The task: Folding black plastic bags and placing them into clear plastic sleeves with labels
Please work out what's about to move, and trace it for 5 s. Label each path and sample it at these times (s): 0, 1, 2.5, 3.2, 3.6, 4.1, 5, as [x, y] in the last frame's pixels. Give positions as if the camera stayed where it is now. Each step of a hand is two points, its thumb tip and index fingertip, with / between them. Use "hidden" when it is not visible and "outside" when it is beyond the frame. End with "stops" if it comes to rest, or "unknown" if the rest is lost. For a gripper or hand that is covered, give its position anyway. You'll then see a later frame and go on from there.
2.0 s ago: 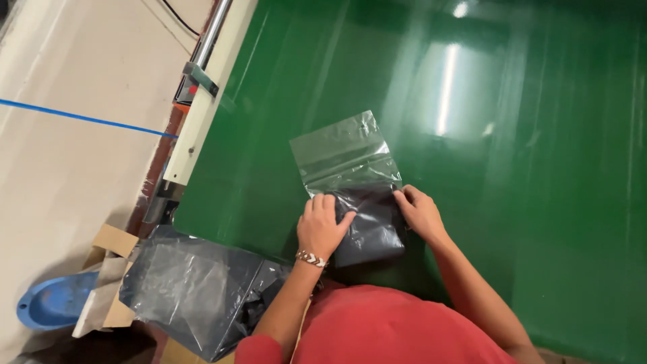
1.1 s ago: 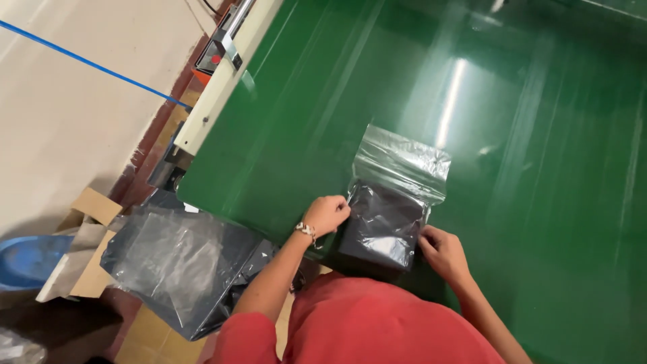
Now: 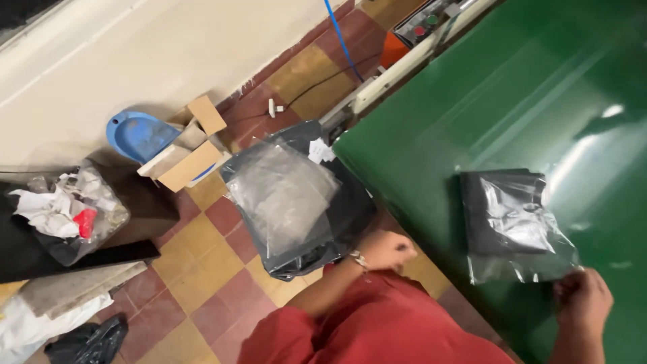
clear sleeve packed with folded black bags: [508, 220] [512, 219] [512, 219] [512, 219] [512, 219] [516, 209] [540, 212]
white paper label: hidden hidden [514, 262] [407, 240] [457, 266] [542, 312] [522, 244]
white paper label: hidden hidden [514, 258] [325, 197] [329, 190] [336, 181] [336, 181]
left hand: [412, 248]/[409, 254] [313, 152]/[311, 153] [514, 260]/[506, 253] [319, 190]/[316, 188] [363, 188]/[357, 183] [508, 259]/[515, 249] [554, 271]/[541, 267]
right hand: [569, 277]/[572, 277] [556, 325]/[562, 324] [514, 271]/[531, 261] [425, 245]/[427, 241] [470, 279]/[476, 277] [541, 329]/[550, 335] [524, 265]/[527, 265]

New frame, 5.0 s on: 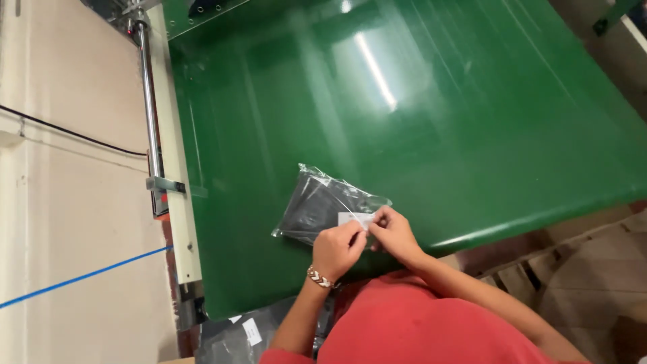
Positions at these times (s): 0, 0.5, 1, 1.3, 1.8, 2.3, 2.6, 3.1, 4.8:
clear sleeve packed with folded black bags: [323, 207] [334, 214] [373, 233] [449, 236] outside outside outside outside outside
white paper label: [354, 220] hidden hidden hidden outside outside hidden hidden outside
left hand: [364, 233]/[359, 238] [353, 209]/[347, 176] [386, 199]/[381, 200] [441, 237]/[436, 236] outside outside outside outside unknown
right hand: [371, 227]/[373, 224] [358, 226]/[349, 231] [376, 262]/[401, 231] [440, 284]/[461, 246] outside outside outside outside outside

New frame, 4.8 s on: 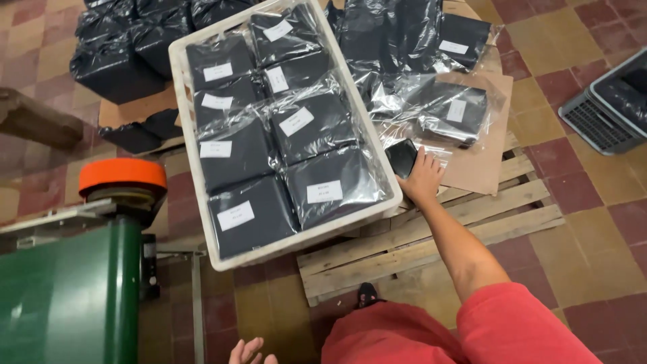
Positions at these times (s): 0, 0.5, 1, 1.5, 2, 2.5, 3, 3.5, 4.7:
right hand: [391, 172]/[423, 146] [408, 206]/[434, 174] [409, 315]/[400, 296] [379, 339]/[376, 334] outside/[191, 363] [71, 319]/[78, 289] [67, 318]/[82, 298] outside outside

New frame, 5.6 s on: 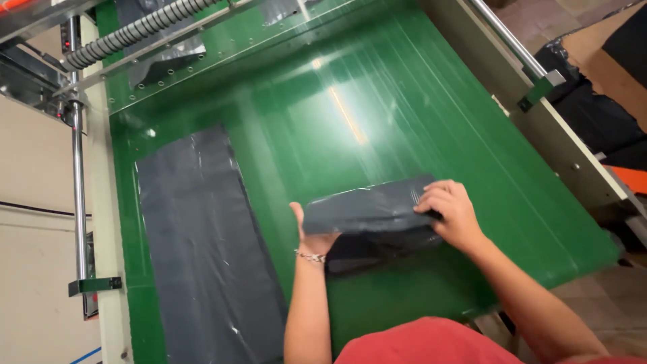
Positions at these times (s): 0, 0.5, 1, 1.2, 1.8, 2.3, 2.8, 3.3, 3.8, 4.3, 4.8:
stack of black plastic bags: [374, 222] [382, 222] [384, 231] [378, 225] [411, 242] [412, 232] [403, 244] stops
stack of black plastic bags: [207, 253] [207, 253] [207, 253] [207, 253] [207, 253] [207, 253] [207, 253] [208, 248] [235, 287] [276, 254] [280, 252]
left hand: [301, 201]/[339, 195] [337, 220]/[315, 206] [383, 255]/[358, 217] [360, 275]/[347, 245] [369, 226]/[381, 253] [383, 241]/[366, 226] [296, 357]/[253, 336] [268, 335]/[262, 322] outside [192, 245]/[191, 242] [202, 247]/[198, 247]
right hand: [425, 216]/[419, 210] [417, 250]/[420, 223] [374, 225]/[377, 190] [391, 222]/[393, 187] [422, 284]/[414, 281] [445, 249]/[453, 235] [291, 315]/[280, 300] [277, 325]/[246, 316] [296, 362]/[296, 354] [270, 218]/[277, 211] [284, 203]/[295, 191]

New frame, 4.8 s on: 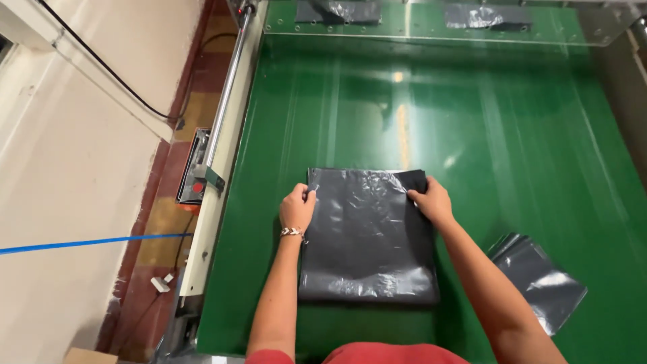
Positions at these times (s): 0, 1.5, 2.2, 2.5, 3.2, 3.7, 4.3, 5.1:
stack of black plastic bags: [541, 283] [541, 283] [541, 283] [541, 283] [534, 292] [456, 319] [411, 302] [408, 284]
stack of black plastic bags: [368, 235] [363, 271] [390, 327] [405, 303] [387, 295] [387, 295] [410, 306] [410, 288]
left hand: [313, 194]/[308, 193] [304, 256]/[292, 243] [382, 328]/[378, 329] [377, 273]/[370, 284] [516, 276]/[493, 253] [458, 304]/[431, 282] [420, 286]/[389, 267] outside
right hand: [408, 193]/[420, 187] [426, 300]/[418, 294] outside/[363, 352] [426, 327]/[416, 334] [550, 328]/[568, 317] [476, 321]/[475, 297] [437, 307]/[431, 280] [418, 282]/[420, 276]

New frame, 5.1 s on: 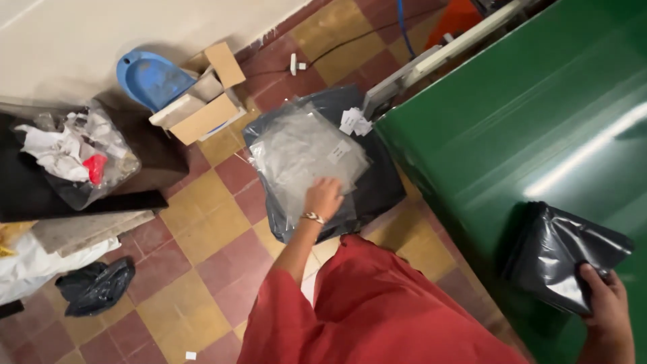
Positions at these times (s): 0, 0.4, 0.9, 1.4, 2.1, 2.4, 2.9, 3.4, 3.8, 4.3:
stack of black plastic bags: [568, 258] [573, 261] [570, 261] [554, 266] outside [625, 298] [584, 229] [590, 232] stops
stack of black plastic bags: [559, 261] [565, 263] [561, 264] [543, 265] [616, 356] [602, 290] [562, 226] [570, 229] stops
empty clear plastic sleeve: [305, 162] [305, 158] [304, 160] [411, 172] [601, 245] [613, 265] [543, 241] [527, 239] [523, 238] [520, 236]
left hand: [345, 199]/[344, 188] [322, 191]/[321, 192] [295, 174]/[291, 181] [408, 186]/[405, 192] [616, 275]/[612, 274] [590, 309]/[596, 270] [488, 274]/[473, 233] [479, 260]/[468, 253] [464, 256]/[458, 255] [487, 270]/[462, 246]
right hand: [585, 265]/[588, 264] [589, 267]/[592, 267] [586, 267]/[591, 265] [574, 276]/[579, 269] outside [634, 313]/[627, 306] [600, 241]/[595, 241] [604, 245]/[603, 244] stops

